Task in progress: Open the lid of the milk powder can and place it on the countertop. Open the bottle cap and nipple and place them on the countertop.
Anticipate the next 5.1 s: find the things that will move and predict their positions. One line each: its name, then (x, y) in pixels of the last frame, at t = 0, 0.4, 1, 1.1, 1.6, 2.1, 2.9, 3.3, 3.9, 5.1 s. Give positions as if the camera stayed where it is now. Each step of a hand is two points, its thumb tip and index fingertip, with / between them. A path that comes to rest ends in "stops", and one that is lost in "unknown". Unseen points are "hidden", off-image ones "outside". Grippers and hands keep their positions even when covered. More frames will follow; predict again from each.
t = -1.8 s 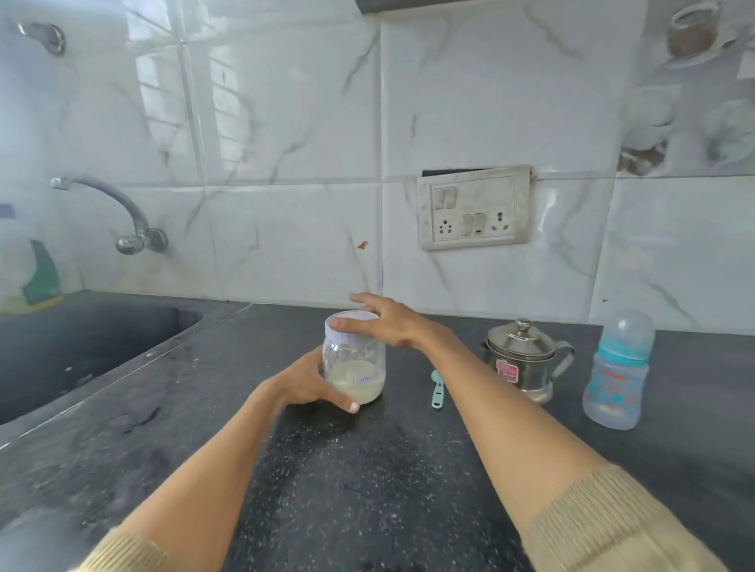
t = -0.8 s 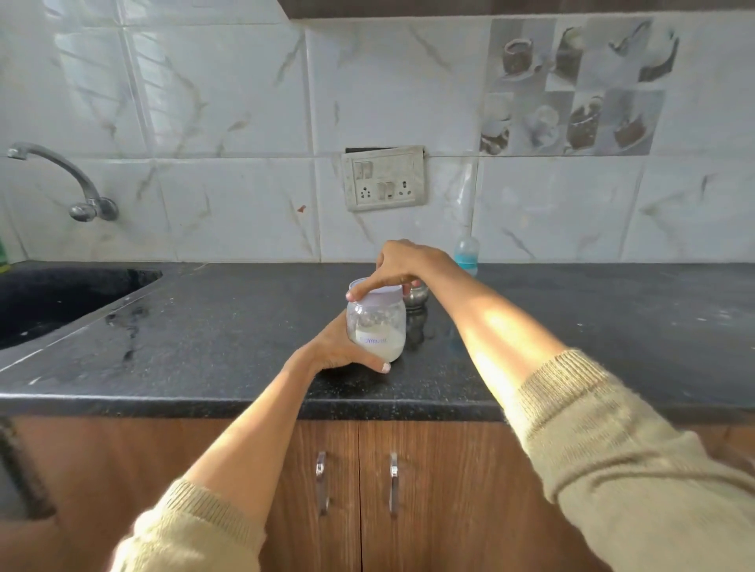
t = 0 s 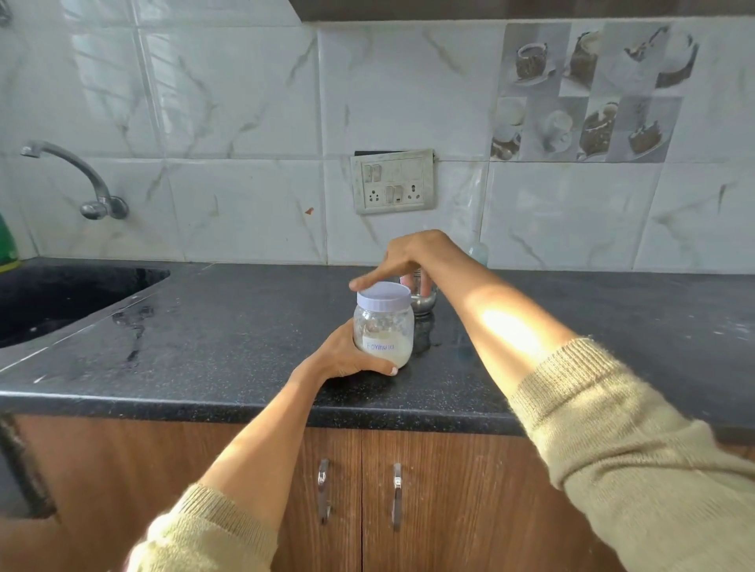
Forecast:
clear milk powder jar: (383, 331) (384, 332) (383, 332) (383, 333) (384, 333) (384, 333) (375, 328) (327, 312) (322, 293) (322, 293)
lavender jar lid: (383, 295) (384, 296) (385, 296) (385, 295) (385, 295) (384, 293) (390, 270) (382, 303) (334, 348) (330, 351)
left hand: (397, 371)/(388, 326) (395, 374)/(387, 327) (393, 374)/(387, 331) (393, 375)/(387, 332) (393, 375)/(387, 333) (392, 376)/(387, 333) (383, 373)/(380, 333) (338, 354)/(329, 325) (333, 328)/(311, 305) (424, 301)/(373, 270)
right hand: (353, 290)/(390, 271) (348, 290)/(378, 260) (350, 303)/(388, 281) (364, 311)/(377, 293) (367, 306)/(367, 291) (374, 302)/(359, 287) (381, 286)/(367, 258) (379, 312)/(382, 291) (339, 365)/(357, 339) (436, 327)/(447, 301)

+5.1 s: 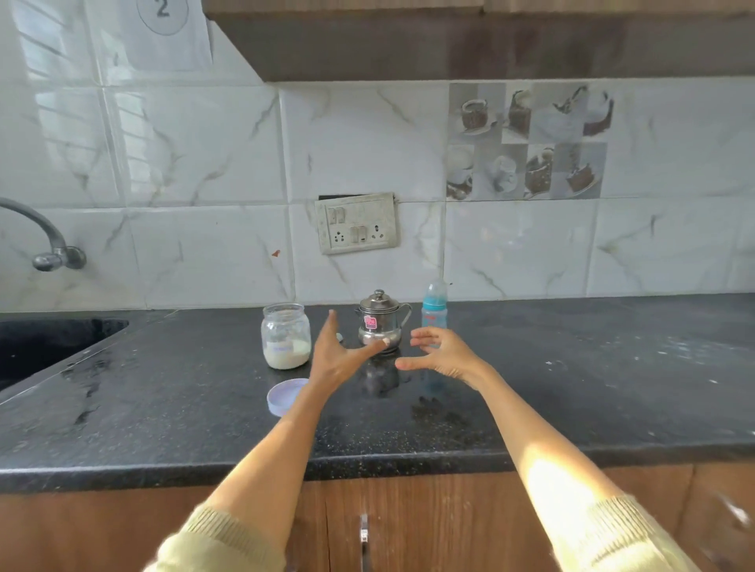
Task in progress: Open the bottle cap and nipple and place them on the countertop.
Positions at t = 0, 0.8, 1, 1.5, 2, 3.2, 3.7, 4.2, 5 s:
patterned baby bottle: (434, 322) (432, 328) (426, 335) (376, 368) stops
clear bottle cap: (435, 291) (434, 292) (427, 297) (375, 318) (375, 318) (373, 321) (374, 323) (396, 301) (431, 356)
teal nipple ring: (434, 304) (433, 306) (426, 311) (374, 336) stops
left hand: (384, 340)/(335, 311) (436, 332)/(426, 325) (430, 340)/(420, 331) (382, 375)/(363, 362) (387, 342)/(372, 334) stops
right hand: (397, 365)/(409, 338) (432, 336)/(438, 325) (424, 343)/(432, 332) (371, 379)/(384, 364) (414, 314)/(405, 307) (337, 334)/(345, 321) (346, 327)/(364, 311) (397, 318)/(377, 292) (427, 372)/(425, 344)

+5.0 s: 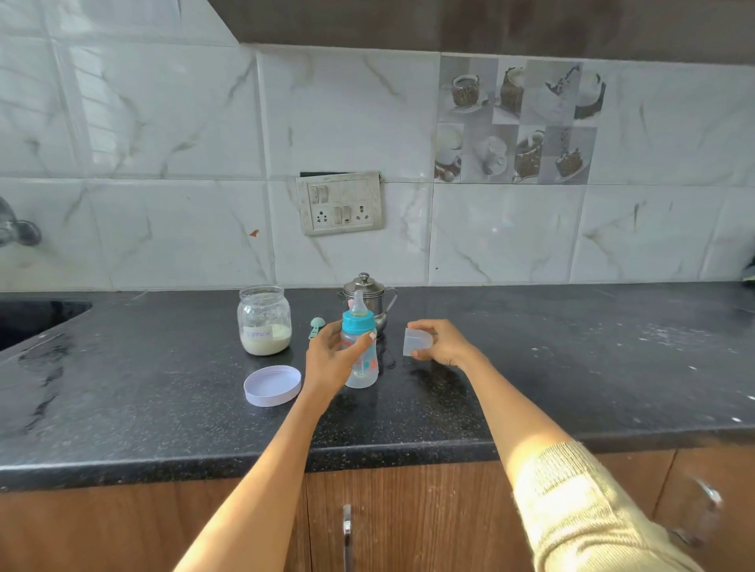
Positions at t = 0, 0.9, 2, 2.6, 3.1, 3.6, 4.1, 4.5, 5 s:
teal nipple ring: (359, 320) (358, 322) (357, 320) (359, 319) (394, 295) (419, 377) (419, 376) (418, 383) (418, 383)
left hand: (370, 332)/(352, 320) (372, 338)/(359, 336) (370, 337)/(357, 325) (370, 339)/(357, 329) (370, 339)/(350, 326) (369, 341)/(352, 326) (370, 344)/(350, 325) (367, 336)/(334, 312) (283, 317)/(229, 300)
right hand: (413, 359)/(410, 330) (341, 333)/(355, 315) (336, 310)/(358, 301) (347, 329)/(347, 313) (404, 309)/(389, 286) (422, 392)/(412, 364) (424, 393)/(417, 362) (422, 345)/(413, 314) (303, 303)/(315, 282)

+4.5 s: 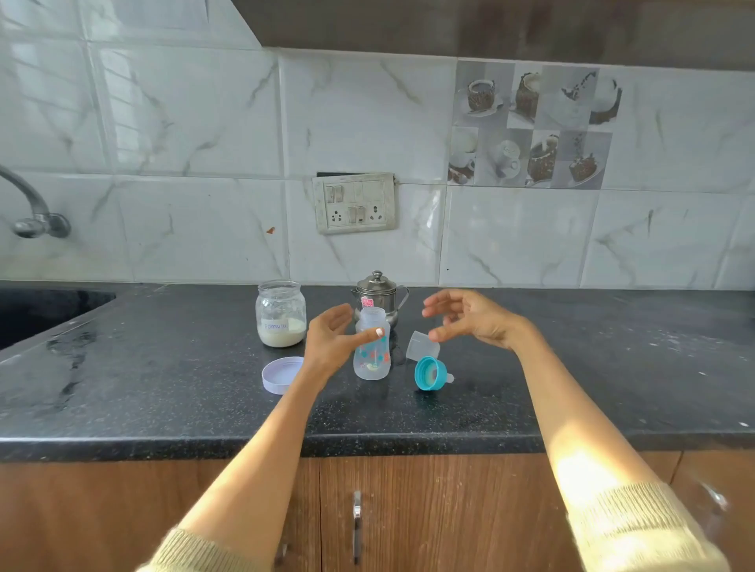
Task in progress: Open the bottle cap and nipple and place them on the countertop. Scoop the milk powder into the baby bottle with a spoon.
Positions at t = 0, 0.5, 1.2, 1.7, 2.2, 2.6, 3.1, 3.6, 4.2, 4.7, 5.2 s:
clear milk powder jar: (281, 315) (281, 315) (280, 312) (280, 312) (273, 313) (295, 298) (309, 318) (311, 320) (310, 320) (311, 317) (304, 311)
mint green scoop: (328, 319) (328, 319) hidden hidden (315, 255) (311, 273) (313, 319) (313, 301) (327, 287) (324, 290) (342, 265)
left hand: (380, 330)/(348, 306) (300, 309)/(249, 292) (302, 326)/(250, 313) (301, 327)/(266, 308) (292, 329)/(259, 309) (315, 321)/(282, 292) (327, 348)/(298, 308) (331, 345)/(298, 308) (332, 340)/(298, 310) (332, 340)/(296, 307) (327, 329)/(292, 308)
right hand: (432, 340)/(425, 310) (320, 296)/(331, 277) (330, 319)/(331, 313) (333, 325)/(333, 314) (332, 261)/(336, 274) (326, 261)/(338, 267) (327, 293)/(322, 286) (320, 288)/(332, 295) (353, 287)/(358, 291) (342, 281)/(347, 288) (368, 270)/(373, 273)

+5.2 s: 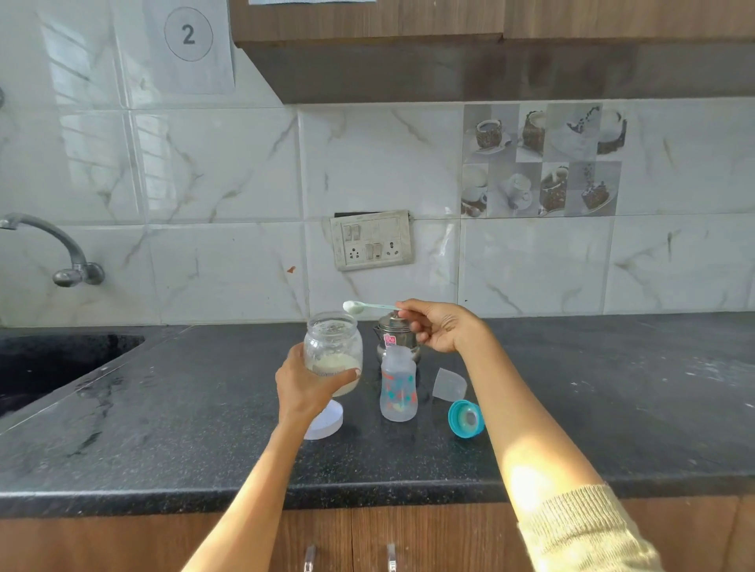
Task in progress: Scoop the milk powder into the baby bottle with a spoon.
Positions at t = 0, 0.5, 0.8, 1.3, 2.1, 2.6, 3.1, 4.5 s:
clear milk powder jar: (333, 354) (312, 352) stops
mint green scoop: (368, 307) (421, 332) (418, 339) (425, 336) (412, 345) stops
left hand: (355, 370)/(320, 349) (335, 360)/(300, 352) (341, 361)/(275, 354) (431, 380)/(383, 351) (418, 380)/(386, 359) stops
right hand: (394, 309)/(399, 313) (444, 333)/(446, 335) (441, 339)/(443, 341) (449, 336)/(449, 339) (427, 334)/(429, 333) (419, 338)/(420, 338) (442, 367)/(437, 364) (435, 348)/(430, 344)

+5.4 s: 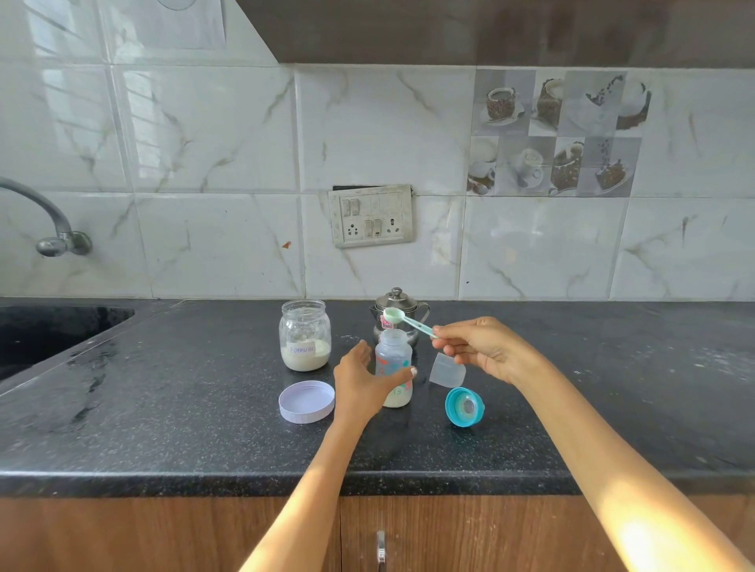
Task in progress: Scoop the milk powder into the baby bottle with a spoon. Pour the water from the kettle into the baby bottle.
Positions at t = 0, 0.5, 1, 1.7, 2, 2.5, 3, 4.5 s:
mint green scoop: (409, 321) (327, 301) (341, 335) (347, 339) stops
small steel kettle: (396, 318) (396, 318) (396, 318) (396, 318) (396, 318) (396, 318) (396, 318) (410, 329)
left hand: (414, 369)/(365, 341) (323, 326)/(340, 321) (342, 349)/(351, 351) (340, 355)/(348, 356) (335, 351)/(343, 355) (364, 280)/(354, 287) (409, 374)/(406, 348) (407, 375)/(396, 352)
right hand: (432, 333)/(430, 338) (334, 323)/(328, 324) (350, 346)/(356, 354) (356, 349)/(364, 353) (343, 350)/(345, 352) (374, 284)/(370, 283) (436, 281)/(433, 302) (419, 305)/(421, 305)

